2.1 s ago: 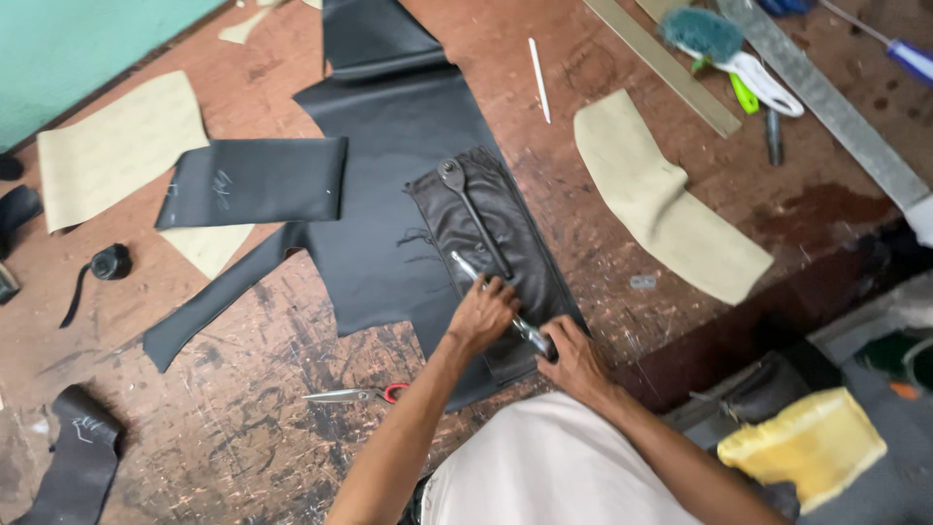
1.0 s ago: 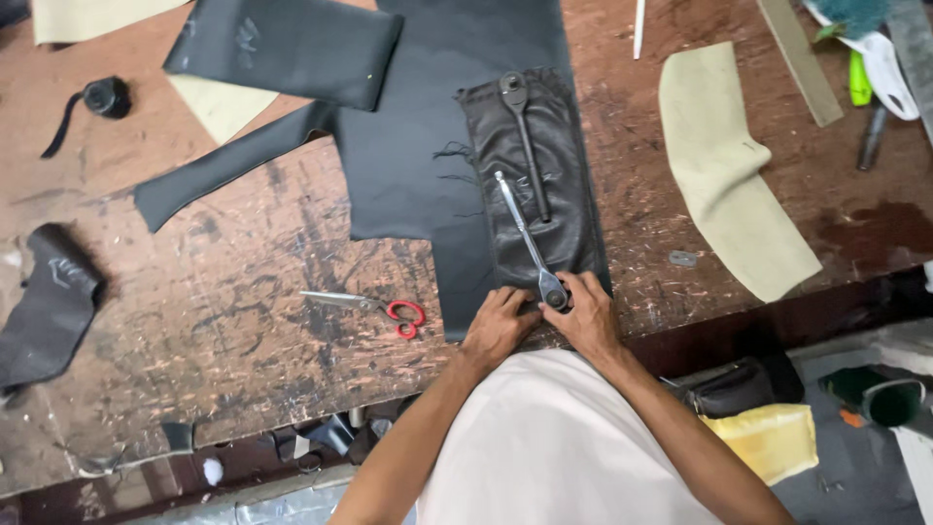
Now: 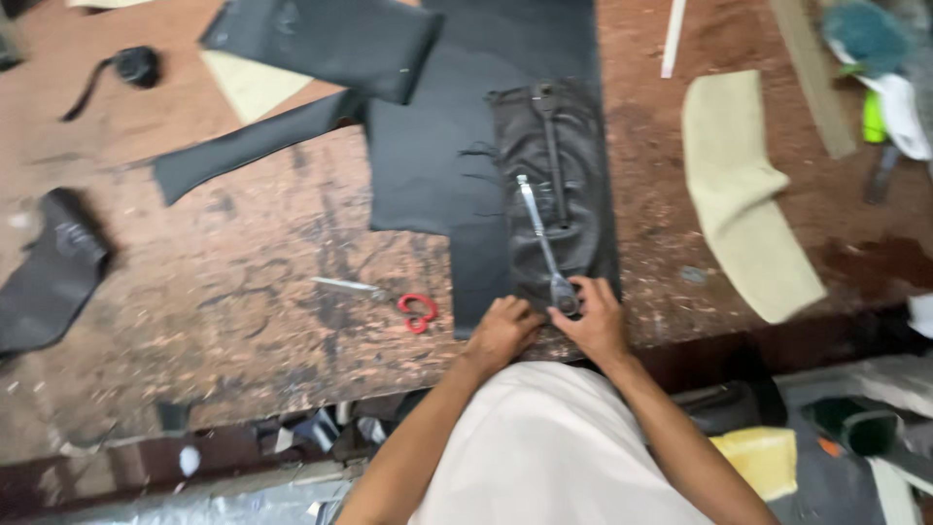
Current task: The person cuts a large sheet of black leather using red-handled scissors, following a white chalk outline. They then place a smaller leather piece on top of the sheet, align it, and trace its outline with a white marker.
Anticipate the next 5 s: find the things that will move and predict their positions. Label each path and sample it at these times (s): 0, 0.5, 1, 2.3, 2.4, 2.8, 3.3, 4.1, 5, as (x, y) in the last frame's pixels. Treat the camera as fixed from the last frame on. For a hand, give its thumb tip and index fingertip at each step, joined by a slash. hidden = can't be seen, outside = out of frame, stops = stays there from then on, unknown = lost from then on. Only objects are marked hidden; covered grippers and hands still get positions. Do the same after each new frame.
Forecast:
black leather panel marked M with beige backing: (105, 3) (105, 3) (105, 3) (105, 3) (105, 3) outside outside (275, 147) (299, 153)
left hand: (535, 336)/(544, 319) (539, 335)/(544, 322) (542, 334)/(545, 320) (290, 37)/(259, 16) outside outside outside (254, 240)/(249, 238) (242, 246)/(237, 238)
right hand: (552, 309)/(572, 279) (553, 311)/(574, 279) (556, 310)/(576, 280) (438, 222)/(444, 202) (440, 222)/(449, 206) (458, 233)/(471, 222) (448, 233)/(459, 213) (439, 225)/(445, 202) (432, 225)/(442, 204)

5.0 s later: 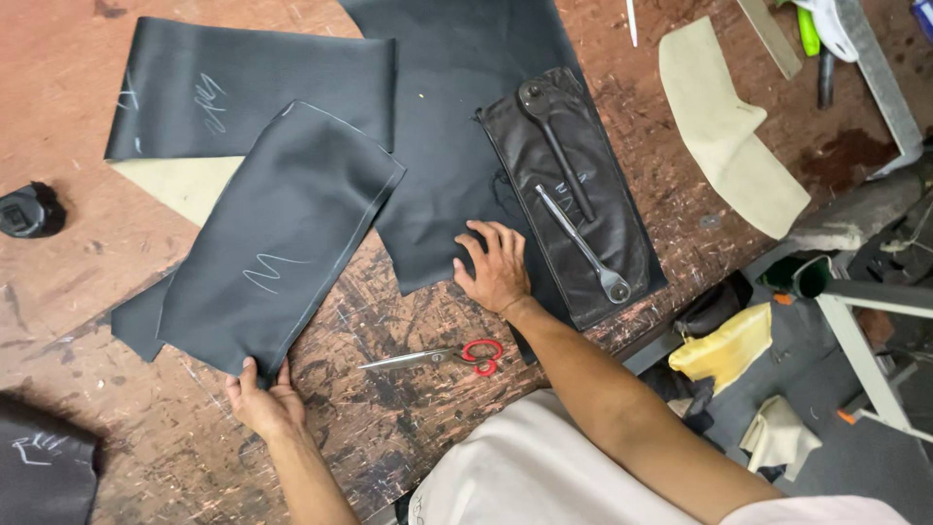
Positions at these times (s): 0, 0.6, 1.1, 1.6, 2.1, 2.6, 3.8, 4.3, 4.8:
black leather panel marked M with beige backing: (280, 241) (280, 241) (290, 240) (435, 283) (475, 255) (466, 250) (464, 240) (464, 238) (466, 252)
left hand: (247, 363)/(236, 355) (247, 360)/(237, 355) (272, 340)/(221, 316) (417, 377)/(401, 237) (410, 223)/(361, 195) (439, 311)/(418, 309) (476, 340)/(437, 334) (476, 341)/(441, 338) (469, 348)/(434, 347)
right hand: (457, 263)/(461, 239) (457, 262)/(461, 239) (459, 262)/(461, 238) (492, 243)/(469, 231) (522, 269)/(514, 228) (511, 270)/(509, 225) (526, 246)/(527, 220) (529, 243)/(531, 216) (524, 262)/(524, 234)

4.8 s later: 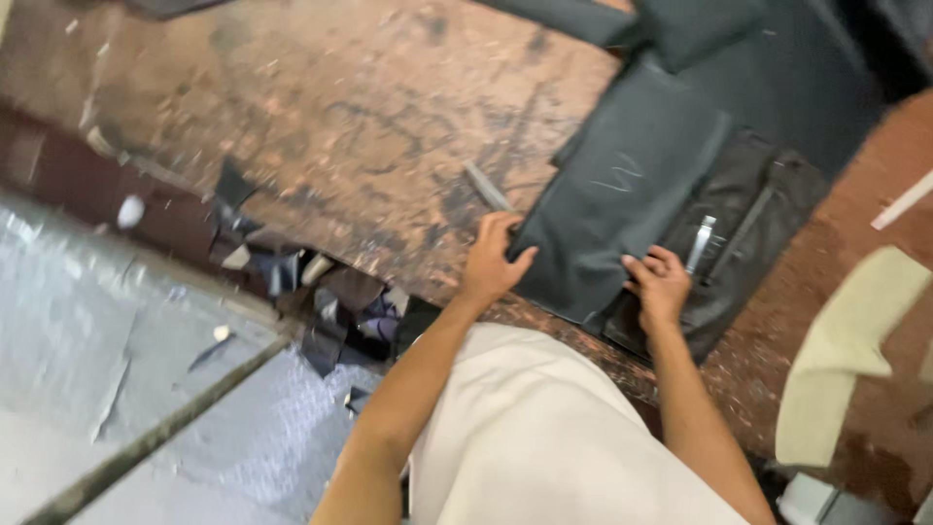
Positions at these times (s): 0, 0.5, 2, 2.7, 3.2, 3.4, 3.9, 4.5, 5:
silver ratchet wrench: (695, 254) (695, 254) (710, 311) (761, 356) stops
black ratchet wrench: (749, 219) (749, 219) (749, 219) (749, 219) (776, 224) (844, 259) (774, 308) (763, 299) (765, 301)
wrinkled dark brown rectangular leather piece: (725, 245) (725, 245) (725, 245) (706, 260) (735, 256) (767, 261) (614, 209) (577, 254) (214, 331)
left hand: (532, 250)/(517, 217) (524, 251)/(517, 214) (517, 252)/(512, 226) (623, 294)/(613, 274) (669, 291)/(668, 270) (692, 268)/(701, 243) (522, 229)/(512, 215) (456, 226)/(459, 190) (153, 359)/(124, 343)
right hand: (626, 255)/(645, 243) (617, 256)/(634, 245) (682, 335)/(700, 327) (742, 267)/(763, 262) (777, 214)/(787, 210) (840, 257)/(848, 247) (760, 315)/(768, 314) (732, 308)/(755, 309) (733, 305)/(752, 314)

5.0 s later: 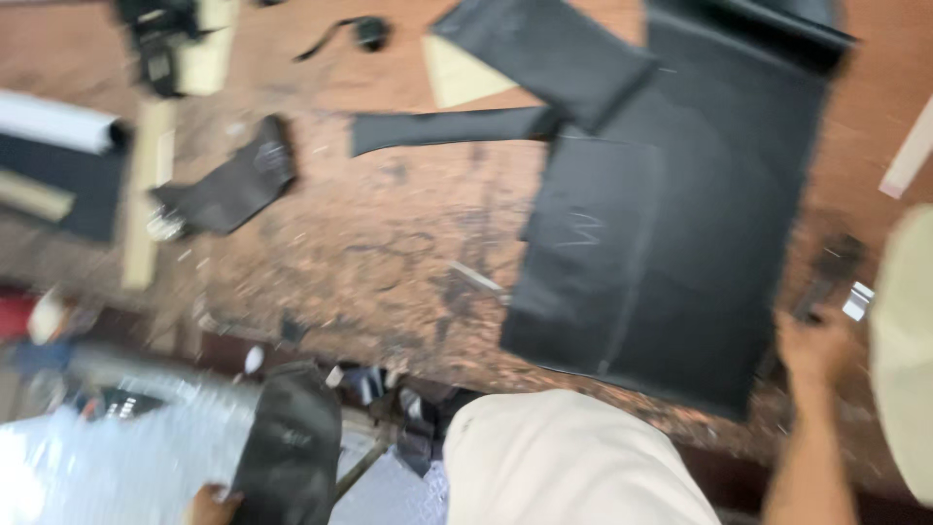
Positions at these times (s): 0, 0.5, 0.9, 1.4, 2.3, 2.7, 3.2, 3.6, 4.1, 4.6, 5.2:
black leather panel marked M with beige backing: (586, 251) (552, 255) (547, 245) (385, 159) (387, 182) stops
long curved dark brown leather piece with chalk letters: (233, 187) (233, 187) (233, 187) (225, 180) (571, 348) (673, 262) (659, 254) (688, 244) (695, 248) (695, 250) (687, 254)
left hand: (257, 482)/(237, 472) (313, 339)/(300, 329) (297, 188)/(294, 184) (225, 149)/(235, 162) (517, 285)/(531, 291) (639, 166)/(651, 157) (681, 147)/(670, 128) (736, 115)/(726, 98) (755, 120)/(745, 100) (739, 117)/(746, 89) (751, 174)/(786, 114)
right hand: (780, 312)/(809, 315) (631, 283)/(664, 262) (629, 274)/(644, 265) (449, 182)/(456, 172) (567, 392)/(580, 318) (707, 393)/(754, 319) (666, 353)/(688, 337) (681, 355)/(708, 339) (682, 359)/(705, 353) (680, 359)/(700, 354) (680, 364)/(702, 363)

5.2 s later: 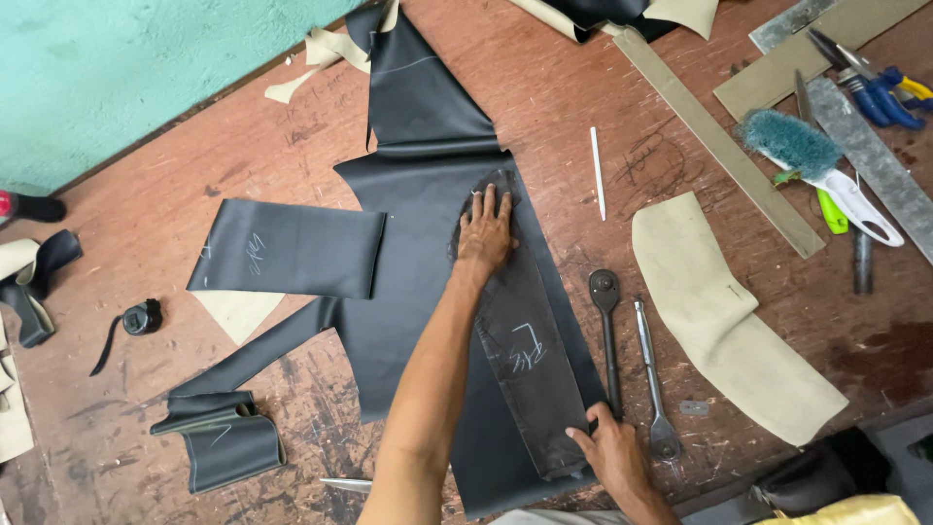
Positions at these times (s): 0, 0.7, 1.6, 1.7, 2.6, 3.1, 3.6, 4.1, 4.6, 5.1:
black ratchet wrench: (608, 340) (608, 340) (608, 340) (608, 340) (608, 340) (608, 340) (608, 340) (606, 336) (545, 289) (505, 255)
left hand: (518, 243)/(509, 188) (524, 242)/(512, 177) (551, 453)/(549, 430) (551, 453)/(550, 430) (552, 432)/(540, 427) (548, 441)/(538, 450) (560, 422)/(538, 390) (570, 413)/(552, 359) (577, 411)/(555, 360) (570, 419)/(559, 364)
right hand: (573, 434)/(591, 418) (584, 434)/(598, 412) (591, 432)/(601, 403) (594, 433)/(604, 405) (596, 428)/(602, 404) (594, 430)/(597, 416) (605, 436)/(604, 420) (601, 329)/(615, 311) (528, 277)/(544, 263) (480, 241)/(503, 221)

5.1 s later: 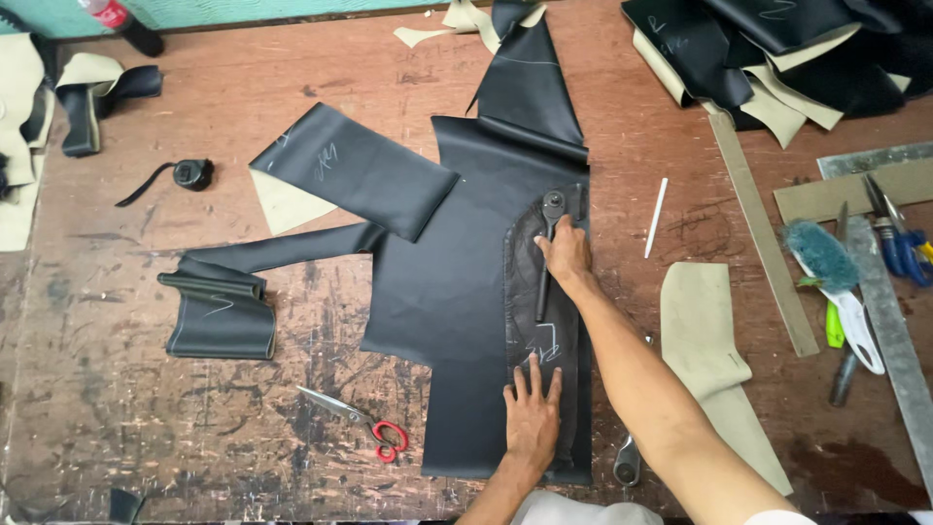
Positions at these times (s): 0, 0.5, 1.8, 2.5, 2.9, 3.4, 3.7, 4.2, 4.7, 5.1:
silver ratchet wrench: (631, 445) (638, 411) (546, 386) stops
left hand: (544, 421)/(554, 368) (543, 448)/(553, 409) (518, 479)/(523, 460) (520, 455)/(509, 459) (518, 457)/(507, 459) (516, 458)/(509, 467) (517, 459)/(509, 469) (519, 462)/(510, 472) (519, 464)/(501, 465) (508, 454)/(495, 452)
right hand: (532, 233)/(558, 224) (613, 414)/(643, 401) (544, 400)/(563, 392) (564, 448)/(572, 452) (562, 450)/(571, 455) (561, 453)/(569, 454) (564, 458)/(572, 457) (564, 460)/(572, 458) (572, 451)/(588, 452) (656, 283)/(668, 277)

